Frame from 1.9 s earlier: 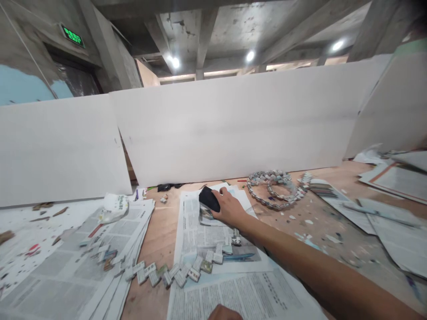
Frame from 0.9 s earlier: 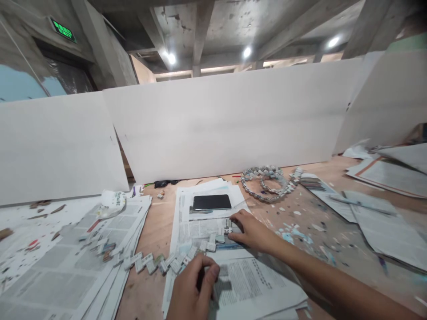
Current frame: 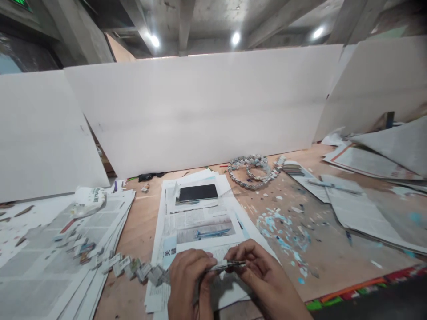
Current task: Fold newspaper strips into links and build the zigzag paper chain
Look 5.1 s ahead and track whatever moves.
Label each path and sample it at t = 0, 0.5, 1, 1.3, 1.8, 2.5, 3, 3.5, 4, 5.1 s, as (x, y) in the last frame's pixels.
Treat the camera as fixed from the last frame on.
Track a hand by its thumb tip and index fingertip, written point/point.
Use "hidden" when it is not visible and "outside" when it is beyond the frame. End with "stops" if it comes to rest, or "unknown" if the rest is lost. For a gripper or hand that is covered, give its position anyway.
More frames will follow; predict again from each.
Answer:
left hand: (208, 269)/(216, 266) (214, 275)/(220, 271) (213, 268)/(214, 265) (210, 258)/(212, 249) (212, 255)/(213, 248) (212, 265)/(218, 264) (211, 278)/(226, 270) (212, 279)/(225, 268) (214, 279)/(229, 272) (211, 263)/(214, 266)
right hand: (236, 263)/(238, 266) (237, 265)/(239, 268) (235, 268)/(232, 263) (234, 266)/(231, 261) (234, 264)/(232, 263) (235, 266)/(232, 264) (236, 271)/(228, 265) (236, 271)/(225, 266) (235, 274)/(224, 263) (239, 273)/(233, 272)

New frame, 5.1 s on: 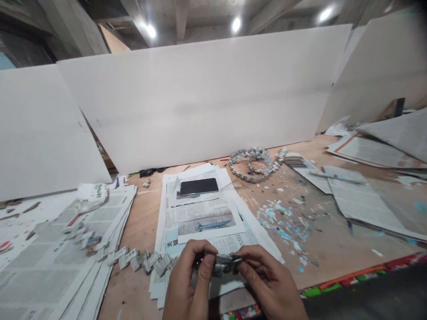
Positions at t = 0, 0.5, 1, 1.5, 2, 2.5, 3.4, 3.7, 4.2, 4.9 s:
right hand: (238, 261)/(233, 261) (238, 260)/(233, 259) (239, 262)/(233, 259) (240, 262)/(234, 261) (239, 262)/(234, 263) (239, 260)/(233, 263) (238, 262)/(230, 254) (238, 262)/(230, 256) (238, 263)/(228, 252) (244, 267)/(231, 261)

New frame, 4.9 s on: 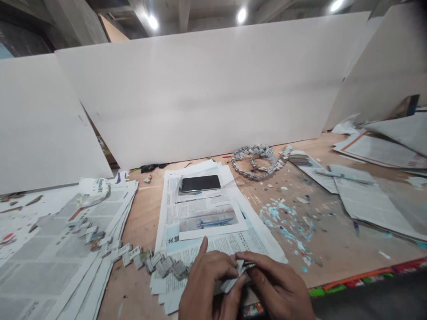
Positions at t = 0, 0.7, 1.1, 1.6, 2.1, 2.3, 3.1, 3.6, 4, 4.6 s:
left hand: (233, 273)/(238, 278) (229, 280)/(244, 286) (229, 280)/(244, 283) (230, 280)/(243, 288) (228, 279)/(242, 286) (225, 273)/(240, 275) (225, 271)/(222, 254) (231, 266)/(239, 252) (234, 268)/(237, 256) (229, 268)/(232, 266)
right hand: (248, 267)/(234, 260) (247, 267)/(235, 259) (248, 269)/(235, 258) (249, 269)/(233, 258) (247, 268)/(233, 257) (247, 270)/(232, 259) (247, 273)/(237, 253) (249, 270)/(237, 250) (250, 262)/(247, 262) (252, 263)/(246, 265)

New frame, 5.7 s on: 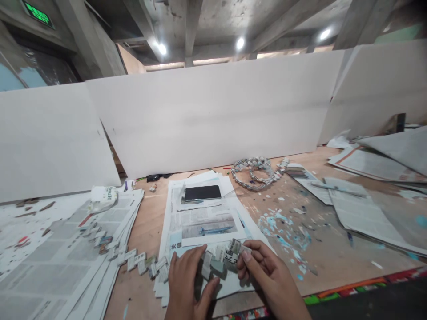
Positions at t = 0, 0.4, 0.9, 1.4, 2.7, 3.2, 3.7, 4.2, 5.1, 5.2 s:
zigzag newspaper chain: (142, 263) (137, 267) (134, 270) (134, 269) (141, 268) (140, 268) (139, 268) (143, 269) (170, 268) (158, 266)
left hand: (206, 275)/(205, 250) (213, 276)/(213, 255) (210, 276)/(211, 262) (209, 277)/(211, 262) (211, 270)/(224, 264) (211, 270)/(224, 264) (215, 275)/(223, 267) (223, 276)/(226, 264) (157, 262)/(166, 246) (138, 248)/(147, 238)
right hand: (242, 250)/(239, 253) (238, 258)/(237, 256) (243, 268)/(244, 273) (248, 272)/(247, 278) (265, 293)/(256, 285) (259, 290)/(252, 281) (253, 286)/(248, 263) (250, 279)/(244, 276) (250, 242)/(255, 252) (251, 240)/(257, 250)

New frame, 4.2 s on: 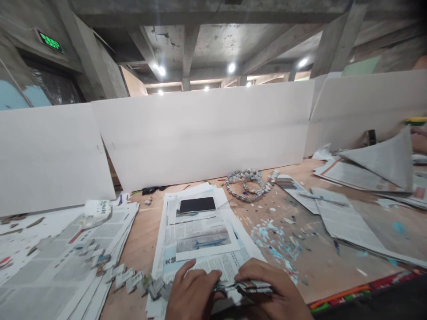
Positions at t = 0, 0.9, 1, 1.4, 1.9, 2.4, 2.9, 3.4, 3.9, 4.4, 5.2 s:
zigzag newspaper chain: (138, 282) (164, 282) (152, 280) (173, 267) (174, 249) (162, 239) (165, 238) (168, 237) (169, 240) stops
left hand: (216, 286)/(219, 275) (151, 277)/(161, 260) (132, 262)/(141, 252) (107, 250)/(108, 240) (98, 236)/(88, 246) (74, 232)/(91, 233) (230, 290)/(235, 265) (235, 277)/(246, 270) (256, 299)/(259, 289) (250, 298)/(255, 292) (236, 284)/(243, 278)
right hand: (242, 289)/(235, 286) (242, 252)/(248, 262) (243, 249)/(250, 261) (253, 253)/(261, 261) (268, 240)/(263, 237) (262, 279)/(243, 263) (255, 287)/(249, 281) (257, 285)/(252, 280) (260, 294)/(250, 287) (260, 296)/(252, 287) (251, 278)/(248, 281)

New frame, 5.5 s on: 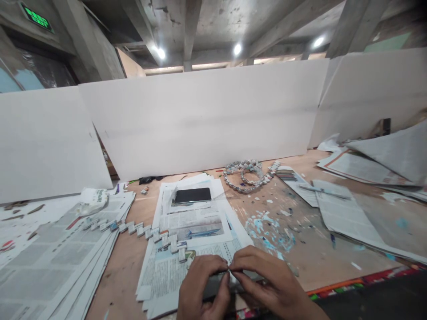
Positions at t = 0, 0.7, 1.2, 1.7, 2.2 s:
left hand: (222, 276)/(229, 272) (213, 280)/(224, 276) (213, 279)/(224, 280) (221, 287)/(226, 280) (214, 288)/(206, 259)
right hand: (237, 275)/(229, 274) (239, 280)/(231, 281) (244, 280)/(235, 282) (240, 278)/(232, 279) (243, 287)/(237, 290)

